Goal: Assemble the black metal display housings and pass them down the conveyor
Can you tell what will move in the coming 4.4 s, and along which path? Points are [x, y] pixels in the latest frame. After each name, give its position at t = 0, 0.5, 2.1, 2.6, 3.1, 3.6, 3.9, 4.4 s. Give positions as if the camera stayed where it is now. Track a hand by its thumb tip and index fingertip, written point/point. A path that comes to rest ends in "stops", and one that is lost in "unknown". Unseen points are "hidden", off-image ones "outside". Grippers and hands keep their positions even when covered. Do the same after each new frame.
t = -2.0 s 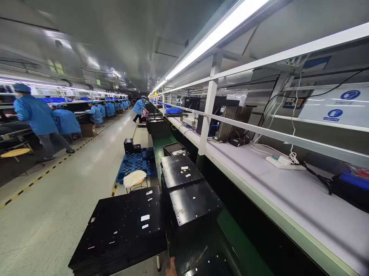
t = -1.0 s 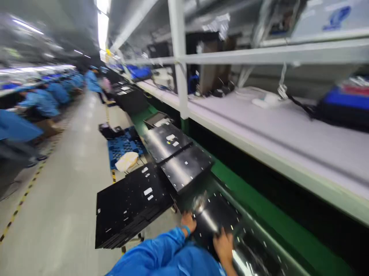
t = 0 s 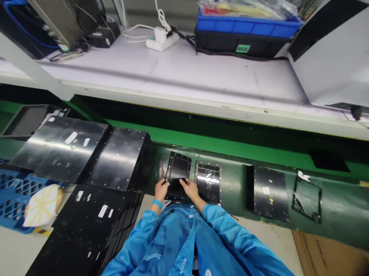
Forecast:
black metal cover plate: [177, 176] [208, 183] [254, 197] [288, 202] [288, 202] hidden hidden hidden
right hand: [181, 181]/[184, 179] [207, 182]/[207, 185] [251, 190]/[254, 189] [283, 199]/[287, 200] [293, 195]/[289, 202] [224, 171]/[223, 171] [152, 159]/[157, 151] [134, 137]/[146, 124]

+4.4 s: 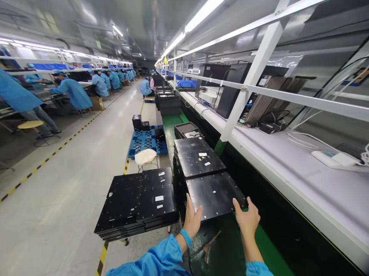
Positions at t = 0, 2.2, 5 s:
black metal cover plate: [216, 195] hidden outside

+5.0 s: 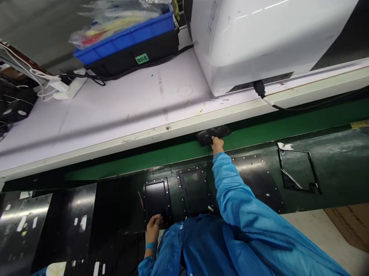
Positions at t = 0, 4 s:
glossy black display panel: [213, 135] [195, 192]
left hand: [162, 216]/[160, 217] [192, 208]/[186, 213]
right hand: [212, 138]/[213, 138] [210, 199]/[212, 198]

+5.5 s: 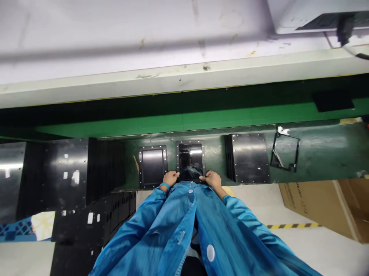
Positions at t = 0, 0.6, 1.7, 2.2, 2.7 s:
left hand: [178, 173]/[176, 179] [183, 179]/[177, 178] [180, 176]/[179, 174] [183, 151]/[180, 146] [182, 150]/[178, 147]
right hand: [201, 178]/[207, 179] [201, 178]/[206, 178] [203, 173]/[207, 169] [200, 151]/[203, 145] [200, 150]/[202, 146]

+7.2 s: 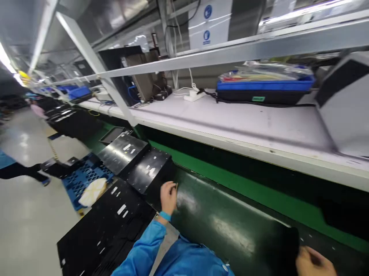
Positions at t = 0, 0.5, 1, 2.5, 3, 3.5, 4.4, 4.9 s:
black metal cover plate: [148, 169] [150, 167] [150, 161] [213, 214] [211, 211] [204, 203] [183, 203] [183, 204]
black metal housing base: hidden hidden hidden [229, 212] [221, 210] [210, 205] [214, 217] [213, 225]
glossy black display panel: outside outside outside outside outside outside outside [298, 207]
left hand: [174, 190]/[176, 187] [131, 176]/[124, 175] [135, 182]/[130, 177] unknown

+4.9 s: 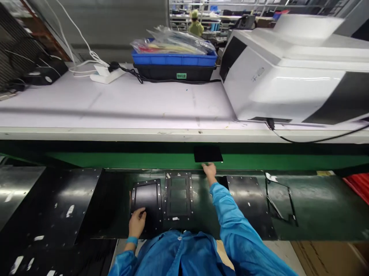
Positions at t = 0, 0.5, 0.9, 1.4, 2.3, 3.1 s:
glossy black display panel: [206, 155] [202, 155] [195, 152] [169, 194] [163, 203] [169, 212]
left hand: [144, 212]/[145, 209] [156, 208]/[156, 209] [160, 200]/[160, 200] [153, 206]/[156, 201] [156, 212]/[159, 207] [161, 222]/[162, 216]

